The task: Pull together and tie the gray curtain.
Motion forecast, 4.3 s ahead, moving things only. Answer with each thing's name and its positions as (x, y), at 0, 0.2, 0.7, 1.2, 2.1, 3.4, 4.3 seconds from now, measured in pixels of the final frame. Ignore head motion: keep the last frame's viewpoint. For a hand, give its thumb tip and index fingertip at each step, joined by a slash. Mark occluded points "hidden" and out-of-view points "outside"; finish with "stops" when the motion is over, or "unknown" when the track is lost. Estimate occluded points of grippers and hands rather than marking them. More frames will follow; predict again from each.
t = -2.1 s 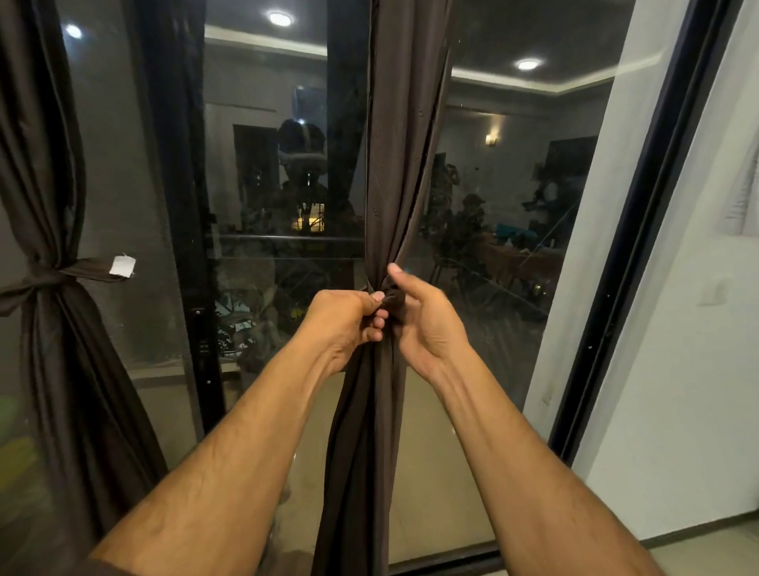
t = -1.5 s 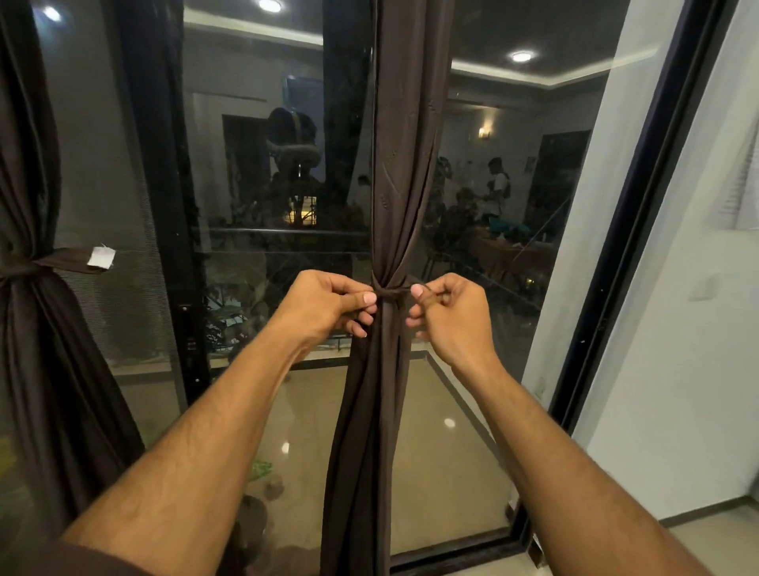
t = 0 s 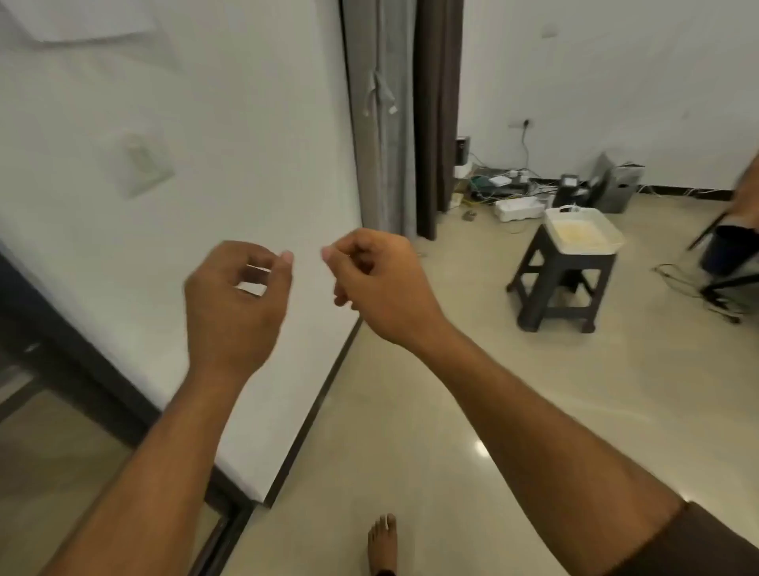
gray curtain: (382, 119) (382, 119) (382, 119) (382, 119) outside outside outside
left hand: (289, 253)/(282, 266) (390, 215)/(381, 222) (425, 63)/(418, 61) outside outside outside outside
right hand: (331, 249)/(333, 269) (416, 186)/(413, 201) (452, 32)/(457, 24) outside outside outside outside

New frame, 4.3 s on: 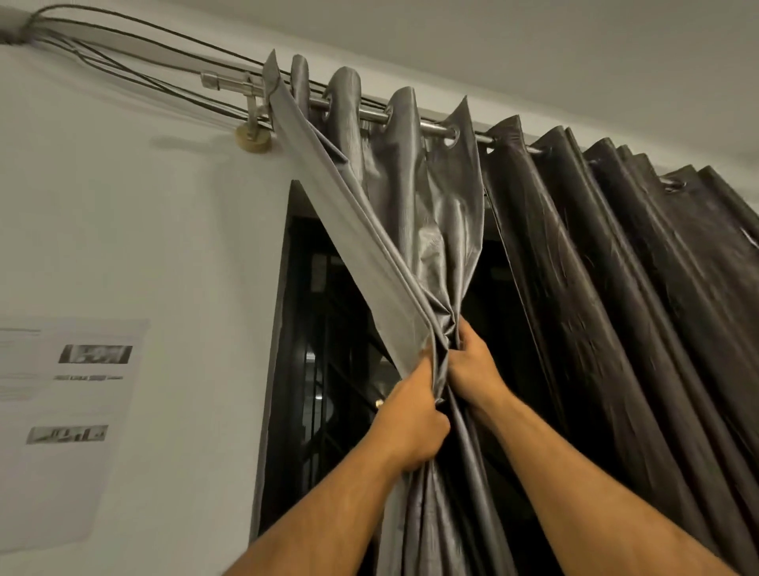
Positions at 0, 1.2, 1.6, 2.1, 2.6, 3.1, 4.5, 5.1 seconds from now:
gray curtain: (425, 303) (368, 349) (399, 485) outside outside outside outside outside
left hand: (433, 412)/(448, 334) (384, 442)/(372, 396) (383, 472)/(373, 440) (383, 563)/outside outside outside outside outside
right hand: (430, 353)/(429, 316) (344, 290)/(349, 251) (396, 320)/(384, 299) (460, 472)/(499, 424) outside outside outside outside

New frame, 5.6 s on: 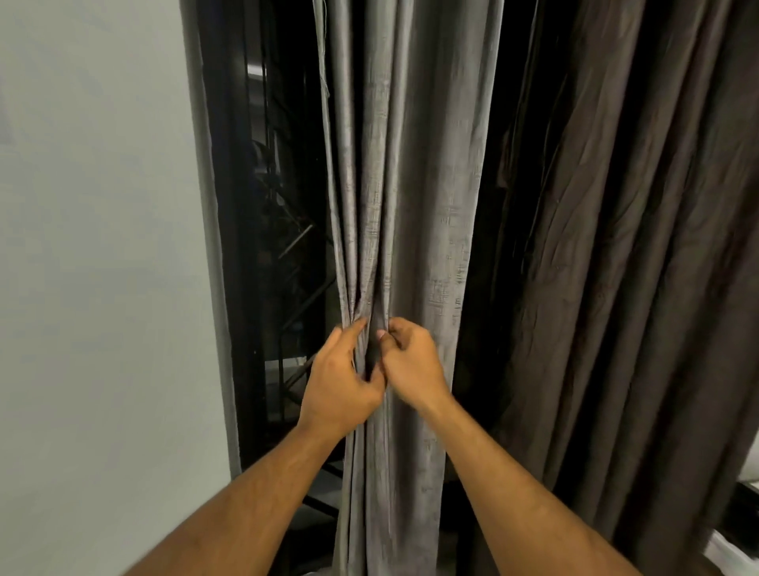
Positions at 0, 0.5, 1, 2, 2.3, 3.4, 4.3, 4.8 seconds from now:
gray curtain: (397, 279) (406, 274) (385, 275) (360, 303) (363, 307) (359, 316) (322, 299) (334, 309)
left hand: (381, 356)/(364, 312) (364, 351)/(351, 296) (352, 347)/(328, 290) (369, 349)/(318, 291) (352, 370)/(349, 340) (379, 376)/(352, 335) (307, 365)/(301, 320) (327, 358)/(314, 387)
right hand: (381, 334)/(380, 350) (414, 315)/(461, 301) (402, 325)/(401, 323) (333, 313)/(350, 294) (368, 304)/(360, 295) (349, 353)/(341, 355) (338, 328)/(331, 338) (338, 397)/(341, 393)

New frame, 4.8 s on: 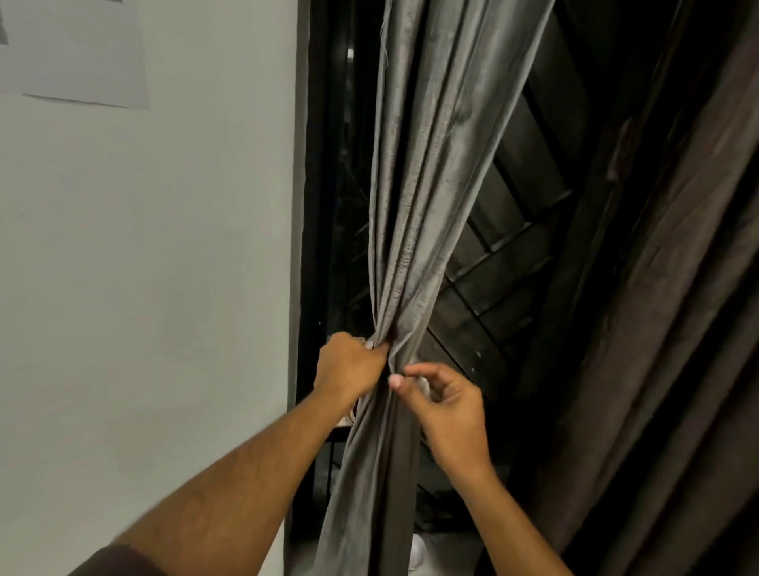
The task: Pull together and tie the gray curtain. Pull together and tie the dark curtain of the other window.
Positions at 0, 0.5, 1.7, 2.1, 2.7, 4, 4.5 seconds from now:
gray curtain: (406, 291) (419, 321) (421, 326) (413, 328) (414, 324) (438, 228) outside
left hand: (391, 339)/(376, 364) (411, 370)/(416, 376) (406, 386)/(408, 387) (410, 364)/(411, 382) (404, 377)/(406, 383) (419, 364)/(385, 391) (629, 248)/(640, 198)
right hand: (399, 378)/(403, 375) (384, 399)/(378, 384) (444, 378)/(442, 381) (400, 412)/(405, 422) (415, 380)/(435, 371) (450, 344)/(456, 369) (664, 185)/(678, 175)

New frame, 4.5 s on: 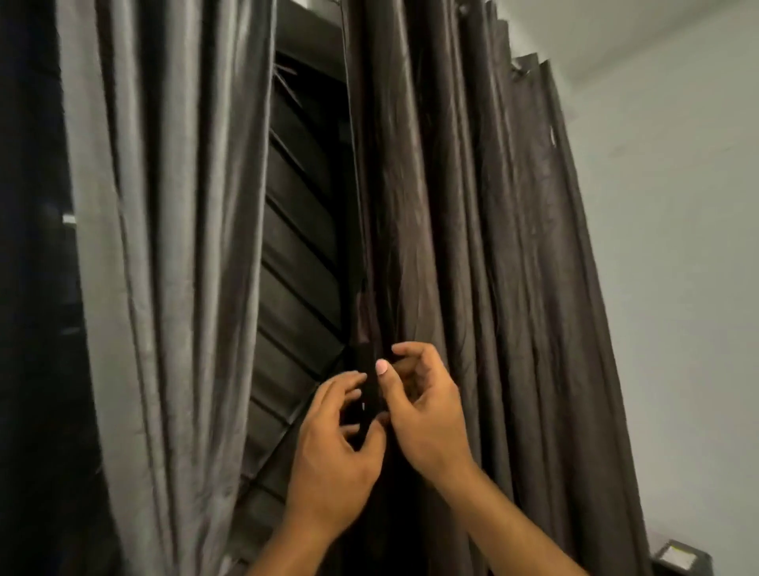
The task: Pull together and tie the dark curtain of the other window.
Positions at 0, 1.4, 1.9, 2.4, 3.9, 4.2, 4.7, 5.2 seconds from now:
dark brown curtain: (427, 285) (396, 177) (390, 185) (353, 139) (419, 373) (425, 346) (424, 321) (426, 324)
right hand: (381, 365)/(388, 353) (325, 244)/(317, 208) (430, 172)/(459, 193) (301, 156)/(307, 87) (420, 385)/(412, 394) (445, 344)/(407, 357) (433, 329)/(390, 341) (434, 349)/(450, 306)

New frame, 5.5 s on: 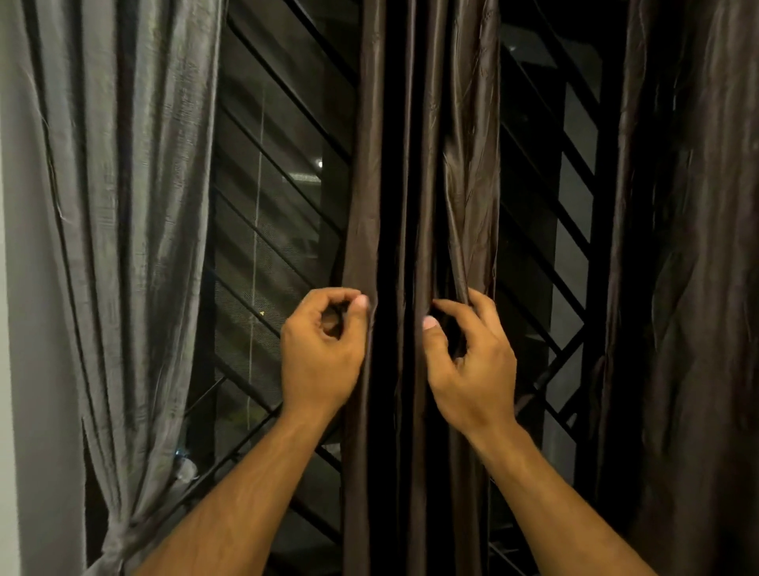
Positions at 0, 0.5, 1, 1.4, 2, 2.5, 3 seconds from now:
dark brown curtain: (421, 285) (414, 288) (391, 279) (394, 282) (415, 273) (423, 286) (410, 289)
left hand: (367, 300)/(361, 293) (342, 330)/(355, 331) (358, 334)/(359, 290) (332, 347)/(355, 298) (395, 326)/(400, 322) (351, 335)/(361, 301) (368, 332)/(358, 277)
right hand: (425, 317)/(433, 300) (374, 319)/(394, 307) (350, 303)/(333, 320) (421, 308)/(427, 298) (420, 304)/(392, 322) (426, 326)/(426, 333) (441, 319)/(462, 307)

